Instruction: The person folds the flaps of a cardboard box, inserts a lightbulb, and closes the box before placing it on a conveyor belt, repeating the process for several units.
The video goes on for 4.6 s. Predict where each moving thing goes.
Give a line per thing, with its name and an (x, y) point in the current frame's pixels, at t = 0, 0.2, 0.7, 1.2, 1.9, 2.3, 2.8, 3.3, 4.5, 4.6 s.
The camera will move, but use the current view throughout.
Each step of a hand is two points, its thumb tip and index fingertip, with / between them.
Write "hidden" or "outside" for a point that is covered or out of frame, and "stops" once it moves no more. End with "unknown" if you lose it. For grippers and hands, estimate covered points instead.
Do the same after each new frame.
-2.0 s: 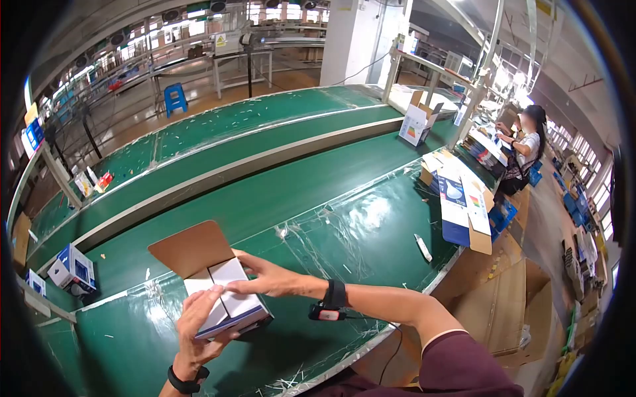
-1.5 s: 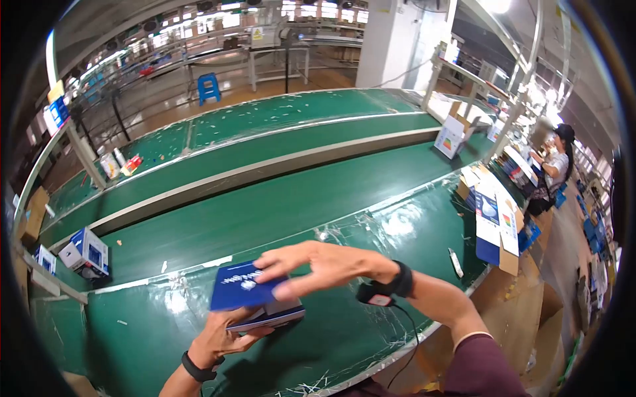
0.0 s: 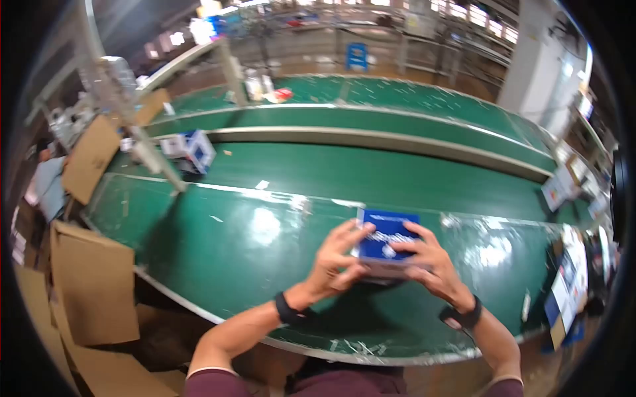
blue and white lightbulb box: (386, 245) (381, 244) (376, 241) (358, 223) (297, 172) (286, 163) (275, 149) (247, 148) stops
blue and white lightbulb box: (563, 184) (563, 184) (563, 184) (563, 184) (563, 184) (563, 184) (563, 184) (563, 184) (523, 178) (507, 184)
left hand: (363, 267)/(368, 267) (372, 259)/(372, 246) (373, 221)/(367, 190) (410, 224)/(392, 189) (328, 149)/(315, 130) (316, 138)/(308, 124) (286, 126)/(290, 109) (222, 157)/(225, 141) (398, 224)/(412, 198) (436, 218)/(447, 186)
right hand: (402, 278)/(398, 262) (404, 255)/(406, 249) (402, 227)/(417, 199) (425, 211)/(418, 198) (513, 193)/(513, 194) (536, 226)/(544, 219) (560, 293)/(563, 282) unknown

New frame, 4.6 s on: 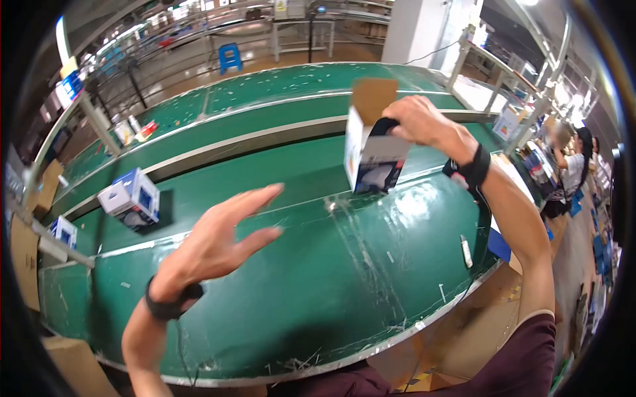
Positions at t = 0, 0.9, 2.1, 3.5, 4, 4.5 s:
blue and white lightbulb box: (376, 149) (250, 276) (219, 267) (266, 252) (271, 255) (273, 257)
left hand: (272, 233)/(277, 190) (265, 253)/(273, 253) (142, 194)/(137, 178) (254, 289)/(252, 282) (265, 303)/(259, 294) (273, 299)/(277, 268)
right hand: (393, 133)/(389, 122) (283, 269)/(263, 247) (255, 240)/(250, 230) (288, 287)/(295, 271) (309, 224)/(305, 191) (307, 212)/(289, 200)

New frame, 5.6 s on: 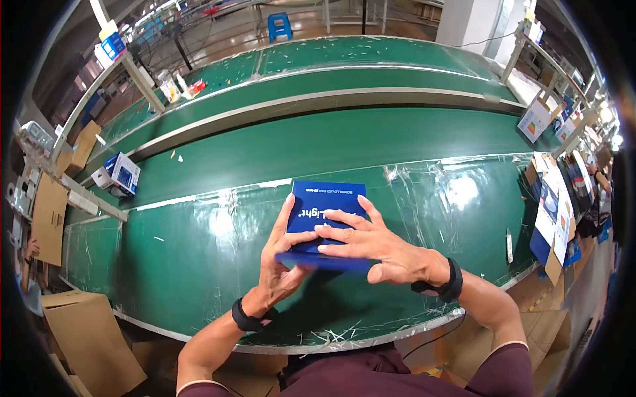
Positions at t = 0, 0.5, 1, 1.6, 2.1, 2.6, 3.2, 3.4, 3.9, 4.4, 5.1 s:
blue and white lightbulb box: (327, 224) (327, 221) (324, 207) (263, 169) (206, 158) (194, 155) (164, 165) stops
blue and white lightbulb box: (535, 119) (535, 119) (535, 119) (535, 119) (535, 119) (535, 119) (535, 119) (521, 108) (496, 110) (431, 156) (319, 249)
left hand: (321, 258)/(316, 232) (299, 229)/(300, 212) (317, 196)/(318, 156) (282, 150)/(258, 129) (207, 123)/(189, 126) (172, 124)/(153, 112) (230, 296)/(230, 279) (227, 278)/(228, 267) (285, 228)/(287, 202) (398, 254)/(361, 178) (297, 268)/(214, 202)
right hand: (358, 292)/(323, 250) (343, 242)/(348, 234) (352, 197)/(363, 163) (434, 163)/(407, 146) (546, 205)/(535, 191) (599, 257)/(603, 236) (536, 137)/(541, 131) (524, 117)/(524, 102) (509, 106)/(509, 102) (405, 170)/(413, 169) (351, 240)/(343, 216)

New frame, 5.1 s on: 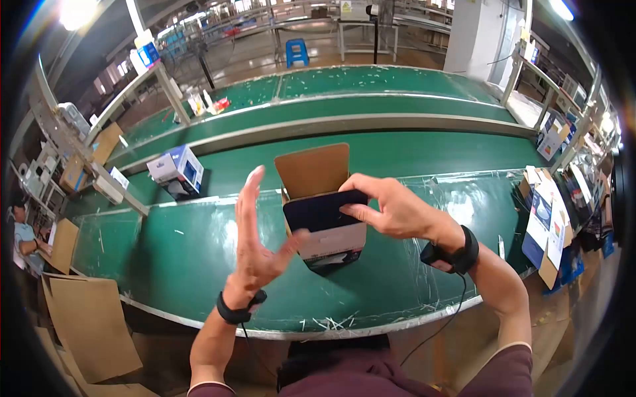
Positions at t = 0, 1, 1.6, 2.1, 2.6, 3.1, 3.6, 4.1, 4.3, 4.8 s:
blue and white lightbulb box: (324, 218) (317, 220) (313, 220) (312, 220) (302, 220) (314, 215) (316, 222) (318, 218) (329, 213) (329, 212)
left hand: (307, 234)/(254, 176) (332, 221)/(325, 223) (334, 226)/(323, 227) (329, 231)/(321, 229) (220, 133)/(216, 129) (313, 263)/(294, 213) (308, 253)/(295, 205) (304, 248)/(301, 242) (315, 254)/(311, 252) (313, 253)/(313, 245)
right hand: (348, 214)/(343, 197) (341, 242)/(346, 191) (340, 236)/(341, 185) (338, 236)/(335, 196) (321, 213)/(312, 175) (330, 249)/(316, 175) (329, 202)/(329, 200) (342, 265)/(328, 238) (367, 244)/(358, 237) (350, 250)/(357, 238)

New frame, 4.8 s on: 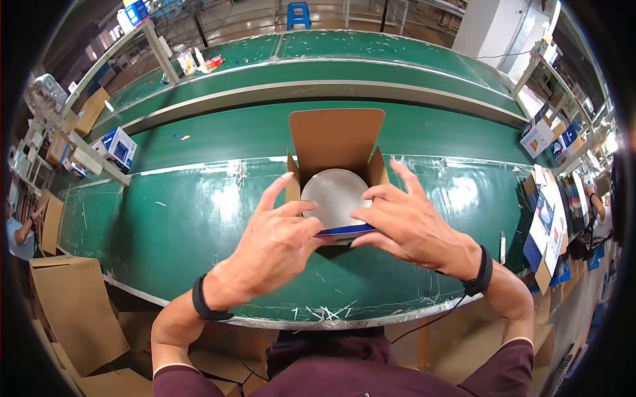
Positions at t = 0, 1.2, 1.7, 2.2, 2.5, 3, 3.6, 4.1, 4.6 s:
blue and white lightbulb box: (337, 194) (326, 220) (329, 221) (331, 223) (330, 220) (329, 208) (327, 201) (200, 149) (191, 135)
left hand: (316, 243)/(317, 234) (323, 264)/(337, 242) (325, 263)/(331, 226) (312, 270)/(317, 245) (302, 245)/(311, 233) (305, 207)/(289, 166) (343, 202)/(339, 155) (201, 121)/(190, 113) (201, 109)/(187, 105)
right hand: (361, 243)/(371, 229) (339, 236)/(325, 206) (343, 244)/(320, 216) (358, 271)/(344, 247) (348, 252)/(347, 237) (340, 210)/(355, 175) (374, 178)/(353, 177) (531, 206)/(522, 199) (538, 180)/(535, 172)

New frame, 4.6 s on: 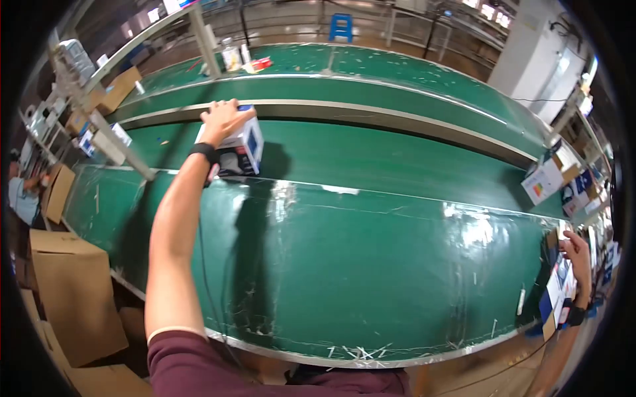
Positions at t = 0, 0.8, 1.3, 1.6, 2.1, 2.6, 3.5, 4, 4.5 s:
blue and white lightbulb box: (237, 143) (217, 133) (211, 135) stops
blue and white lightbulb box: (546, 179) (537, 176) (516, 197) (480, 227) (452, 249) (450, 252) (441, 246) stops
left hand: (252, 115)/(234, 107) (207, 108)/(217, 91) (340, 110)/(322, 69) (474, 284)/(476, 203) (500, 249)/(492, 203) (463, 278)/(451, 271) (444, 230)/(454, 213) (449, 239)/(463, 218) (461, 246)/(465, 220)
right hand: (566, 243)/(564, 234) (544, 176)/(553, 159) (530, 189)/(533, 187) (481, 228)/(483, 233) (485, 274)/(502, 248) (462, 279)/(528, 244) (465, 259)/(521, 207) (468, 261)/(511, 206) (471, 249)/(505, 216)

